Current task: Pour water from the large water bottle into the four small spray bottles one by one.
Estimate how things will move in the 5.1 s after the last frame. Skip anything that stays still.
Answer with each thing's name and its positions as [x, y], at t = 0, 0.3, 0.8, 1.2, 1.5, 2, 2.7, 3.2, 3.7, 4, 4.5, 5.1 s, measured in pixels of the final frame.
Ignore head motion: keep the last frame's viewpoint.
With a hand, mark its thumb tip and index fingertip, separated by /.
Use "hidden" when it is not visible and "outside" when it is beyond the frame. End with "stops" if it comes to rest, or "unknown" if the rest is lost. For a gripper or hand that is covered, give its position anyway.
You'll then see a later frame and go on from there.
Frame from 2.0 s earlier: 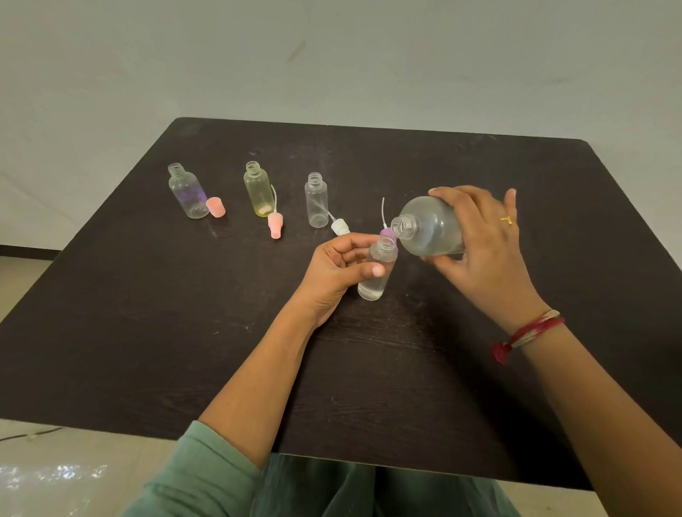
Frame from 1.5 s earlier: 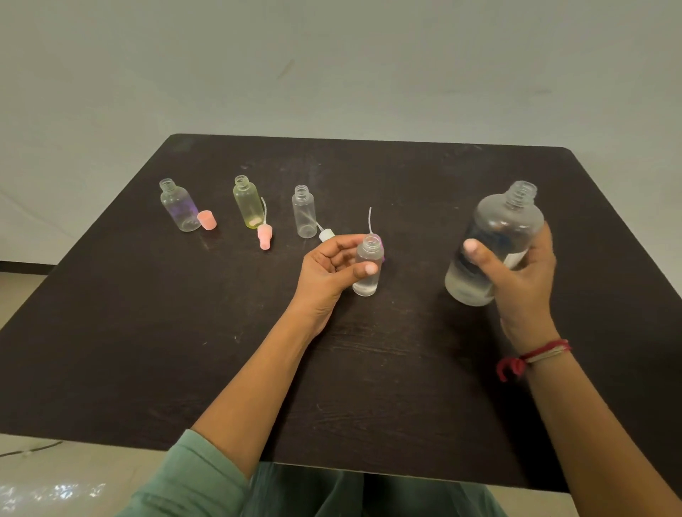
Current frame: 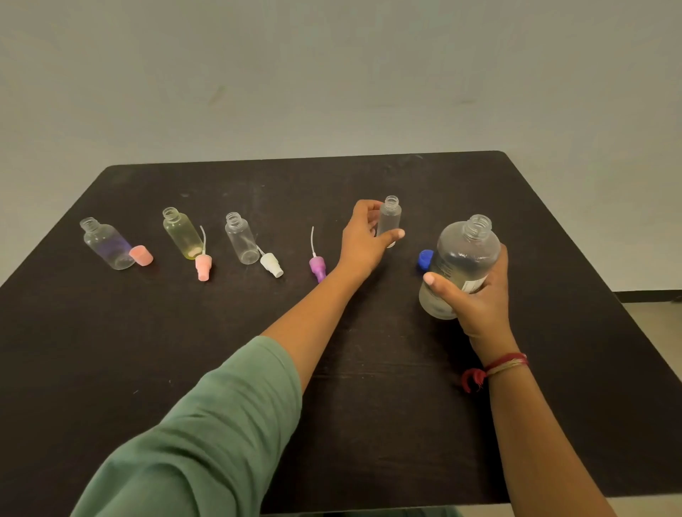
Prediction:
large clear water bottle: [460, 269] [460, 267] [459, 267] [440, 268] [438, 268] [438, 269] [395, 263] [365, 253] [369, 255] [375, 251] [374, 252] [383, 247]
small clear spray bottle: [242, 239] [242, 239] [242, 239] [242, 239] [240, 236] [230, 247] [309, 300] [306, 300] stops
left hand: [402, 230]/[382, 207] [399, 229]/[384, 210] [391, 229]/[374, 196] [245, 223]/[194, 209] [248, 224]/[228, 216] [234, 234]/[218, 221] [308, 292]/[310, 268] [311, 295]/[315, 269] [310, 296]/[319, 270] [304, 291]/[319, 271] stops
right hand: [427, 278]/[468, 232] [428, 277]/[466, 233] [427, 277]/[467, 233] [413, 277]/[451, 235] [410, 277]/[450, 230] [410, 278]/[451, 232] [366, 278]/[405, 222] [345, 281]/[363, 226] [362, 276]/[358, 229] [371, 269]/[360, 226] [373, 268]/[359, 228] [378, 265]/[360, 226]

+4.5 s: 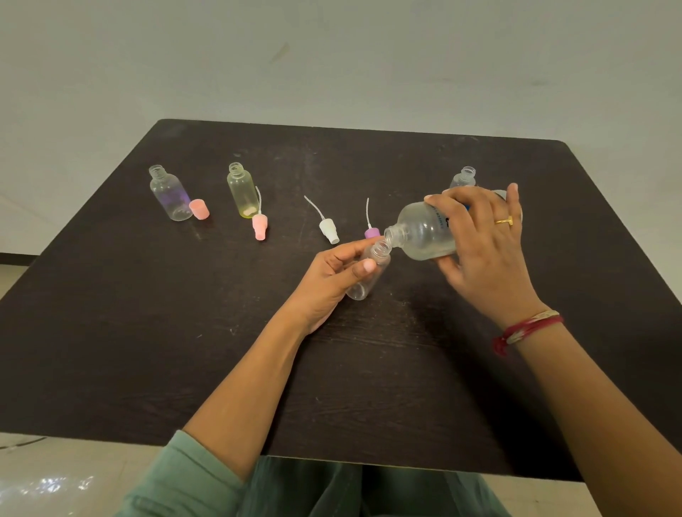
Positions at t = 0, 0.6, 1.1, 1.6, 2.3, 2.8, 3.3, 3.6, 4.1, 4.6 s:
large clear water bottle: [445, 226] [455, 222] [457, 219] [457, 217] [426, 231] [448, 227] [436, 226] [428, 223] [438, 222] [449, 217]
small clear spray bottle: [369, 271] [368, 270] [368, 271] [369, 270] [364, 266] [340, 247] [351, 253] [363, 265] stops
left hand: [379, 257]/[386, 242] [380, 258]/[385, 243] [382, 260]/[387, 244] [374, 262]/[385, 244] [368, 245]/[384, 240] [322, 223]/[356, 217] [341, 231]/[372, 227] [369, 245]/[385, 242] [368, 245]/[381, 246] [369, 247]/[383, 247]
right hand: [440, 243]/[435, 199] [445, 240]/[437, 197] [444, 239]/[438, 195] [447, 236]/[439, 192] [404, 257]/[425, 201] [421, 240]/[460, 183] [410, 244]/[439, 188] [408, 252]/[429, 195] [425, 245]/[426, 194] [437, 240]/[429, 192]

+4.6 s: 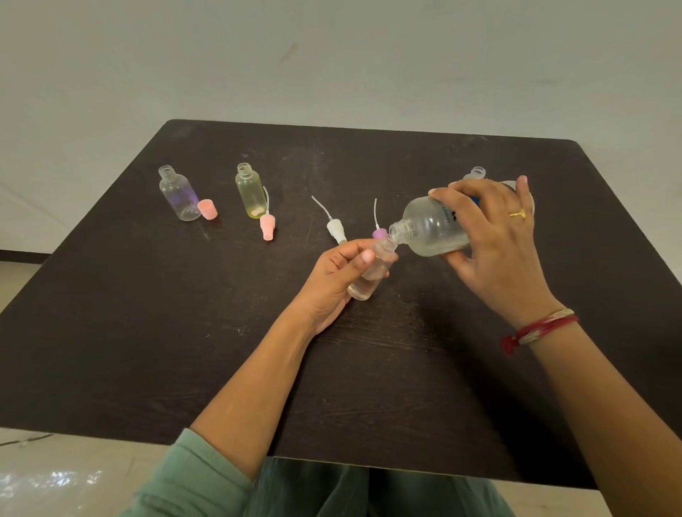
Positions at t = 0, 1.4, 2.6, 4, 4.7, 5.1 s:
large clear water bottle: [458, 219] [464, 213] [443, 228] [487, 241] stops
small clear spray bottle: [372, 271] [372, 269] [370, 269] [345, 205] [359, 194] [358, 197]
left hand: [378, 248]/[391, 248] [376, 249]/[390, 248] [375, 247]/[389, 246] [351, 194]/[343, 179] [372, 186]/[355, 172] [378, 190]/[347, 155]
right hand: [446, 242]/[438, 193] [451, 236]/[442, 187] [424, 256]/[431, 198] [462, 249]/[501, 208] [463, 247]/[512, 208] [463, 246]/[513, 207]

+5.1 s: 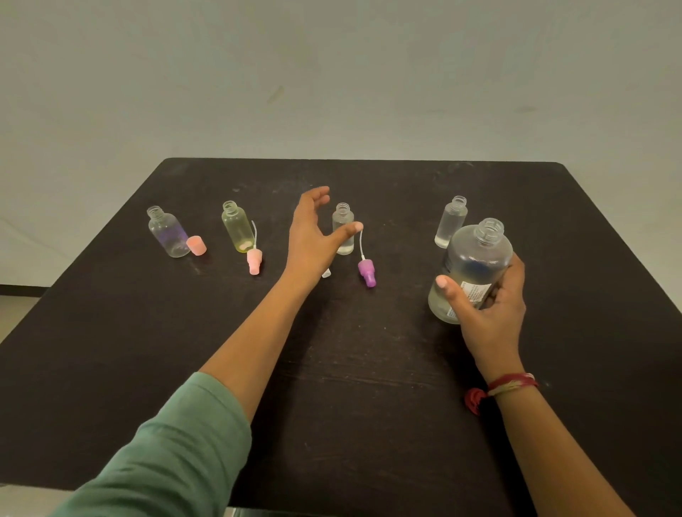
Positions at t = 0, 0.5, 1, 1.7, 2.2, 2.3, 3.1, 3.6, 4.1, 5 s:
large clear water bottle: [470, 272] [465, 276] [464, 275] [464, 276] [457, 276] [446, 272] [403, 264] [412, 264] [411, 261] [413, 257]
small yellow spray bottle: [238, 227] [238, 227] [236, 224] [229, 278] [311, 298] [322, 298] [335, 313] [332, 318] stops
white spray nozzle with tube: [326, 272] [326, 272] [326, 272] [259, 289] [252, 292] stops
left hand: [360, 222]/[330, 189] [253, 208]/[203, 199] [238, 216]/[220, 208] [234, 262]/[237, 259] [308, 283]/[327, 273] [321, 282]/[342, 273] [334, 297]/[364, 293] [334, 293]/[367, 301] stops
right hand: [441, 279]/[491, 237] [443, 285]/[483, 241] [441, 286]/[478, 242] [442, 284]/[475, 243] [427, 283]/[474, 240] [413, 284]/[459, 235] [392, 289]/[396, 234] [411, 285]/[394, 236] [414, 281]/[389, 237] [419, 275]/[387, 235]

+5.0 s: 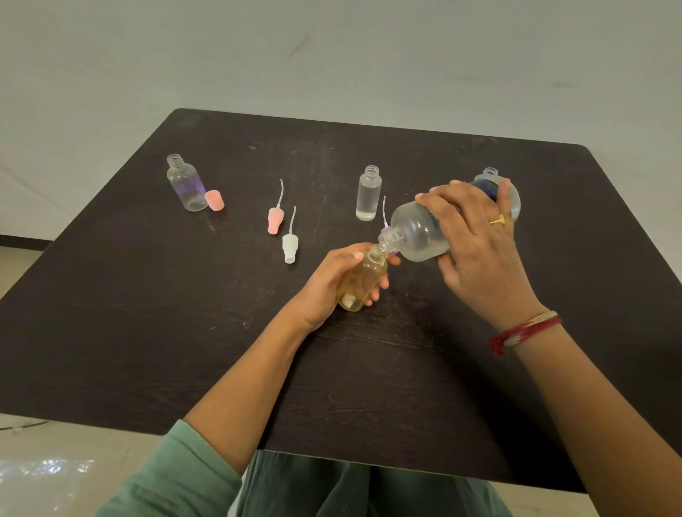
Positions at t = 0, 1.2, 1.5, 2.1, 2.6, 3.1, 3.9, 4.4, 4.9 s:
large clear water bottle: [448, 223] [454, 212] [453, 213] [431, 229] [457, 225] [435, 219] [436, 220] [440, 213] [442, 209]
small yellow spray bottle: [362, 279] [361, 278] [361, 277] [359, 274] [335, 252] [355, 266] [358, 274] stops
left hand: [366, 250]/[398, 262] [363, 251]/[397, 262] [364, 251]/[397, 262] [359, 248]/[394, 258] [324, 228]/[365, 222] [351, 242]/[388, 243] [359, 247]/[396, 252] stops
right hand: [449, 242]/[425, 198] [454, 236]/[428, 189] [453, 236]/[428, 191] [413, 256]/[422, 198] [422, 240]/[462, 186] [406, 244]/[438, 188] [438, 242]/[420, 189] [443, 238]/[418, 189] [445, 234]/[418, 189]

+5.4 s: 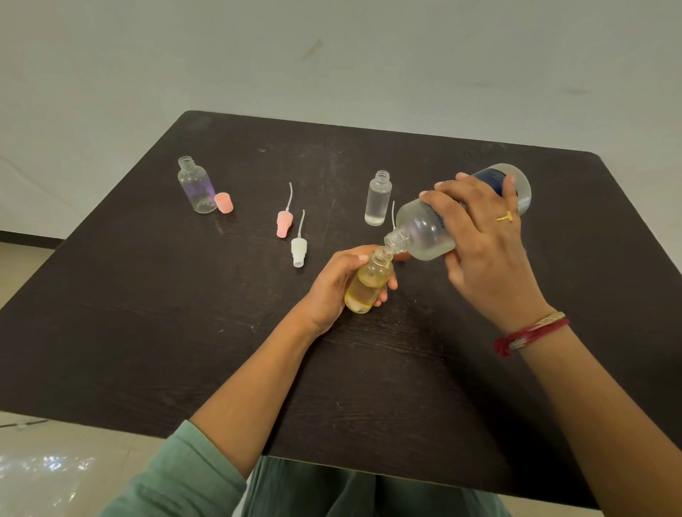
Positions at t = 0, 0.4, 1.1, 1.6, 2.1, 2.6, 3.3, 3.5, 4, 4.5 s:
large clear water bottle: [456, 214] [457, 214] [453, 221] [446, 243] [446, 255] stops
small yellow spray bottle: [369, 280] [368, 281] [369, 281] [363, 277] [306, 237] [243, 191] [261, 189] stops
left hand: [371, 255]/[405, 259] [368, 256]/[408, 259] [370, 253]/[409, 259] [357, 249]/[400, 255] [306, 235]/[323, 214] [243, 190]/[243, 172] [265, 194]/[253, 165] [268, 204]/[244, 163] [179, 151]/[137, 146] [190, 167]/[178, 169]
right hand: [456, 240]/[430, 195] [457, 241]/[431, 195] [455, 243]/[430, 197] [420, 259]/[450, 202] [420, 265]/[452, 218] [418, 271]/[454, 217] stops

